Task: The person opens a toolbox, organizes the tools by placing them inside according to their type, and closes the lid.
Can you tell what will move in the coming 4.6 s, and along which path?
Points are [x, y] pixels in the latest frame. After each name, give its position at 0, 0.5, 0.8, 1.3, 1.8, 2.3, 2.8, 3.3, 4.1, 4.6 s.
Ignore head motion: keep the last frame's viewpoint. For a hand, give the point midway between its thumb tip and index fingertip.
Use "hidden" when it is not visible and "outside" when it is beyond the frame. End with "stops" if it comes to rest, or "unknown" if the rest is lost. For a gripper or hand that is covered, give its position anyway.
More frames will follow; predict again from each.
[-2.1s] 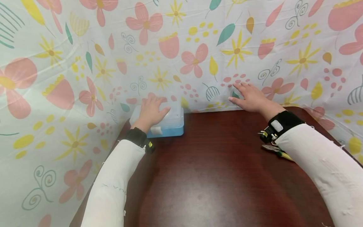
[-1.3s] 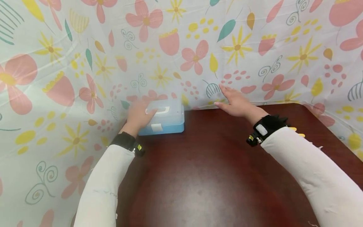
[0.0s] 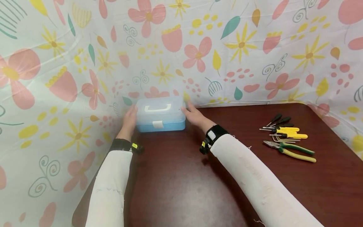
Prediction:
blue toolbox with clear lid: [161, 114] [160, 115] [160, 115] [161, 116] [166, 116] [176, 119] [193, 125] [207, 130] [212, 133] [212, 133]
left hand: [140, 106] [141, 111] [141, 111] [143, 112] [147, 113] [157, 116] [174, 120] [186, 124] [189, 127] [189, 126]
right hand: [190, 103] [187, 106] [187, 107] [189, 108] [195, 109] [206, 112] [225, 119] [240, 125] [246, 128] [246, 128]

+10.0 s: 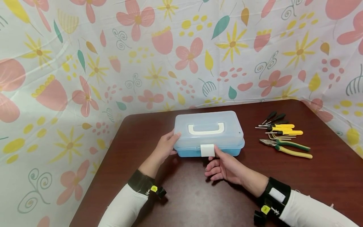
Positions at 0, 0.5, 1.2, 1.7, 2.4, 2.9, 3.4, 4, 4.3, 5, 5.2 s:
left hand: [185, 130] [185, 130] [185, 130] [185, 130] [185, 129] [185, 129] [183, 133] [186, 140] stops
right hand: [217, 153] [217, 154] [217, 162] [222, 169] [219, 170] [218, 166] [235, 148] [243, 134] stops

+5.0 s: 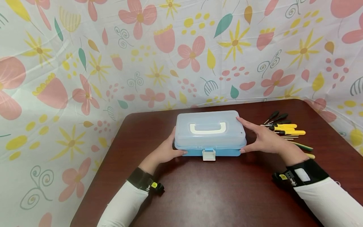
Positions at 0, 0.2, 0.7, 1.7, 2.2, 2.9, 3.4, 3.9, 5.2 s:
left hand: [188, 138] [188, 138] [189, 139] [190, 138] [188, 137] [189, 141] [189, 145] stops
right hand: [244, 134] [244, 133] [244, 132] [247, 123] [246, 111] [249, 100] [247, 102] [244, 106] [240, 116]

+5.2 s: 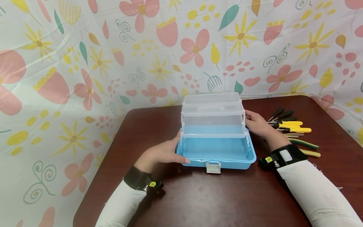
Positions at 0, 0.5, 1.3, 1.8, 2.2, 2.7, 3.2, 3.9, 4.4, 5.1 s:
left hand: [192, 143] [192, 143] [193, 142] [193, 142] [191, 141] [188, 123] [190, 118] stops

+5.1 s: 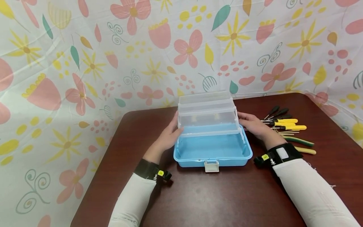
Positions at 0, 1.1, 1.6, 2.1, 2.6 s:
right hand: [240, 115] [264, 101] [275, 108] [277, 110] [278, 113]

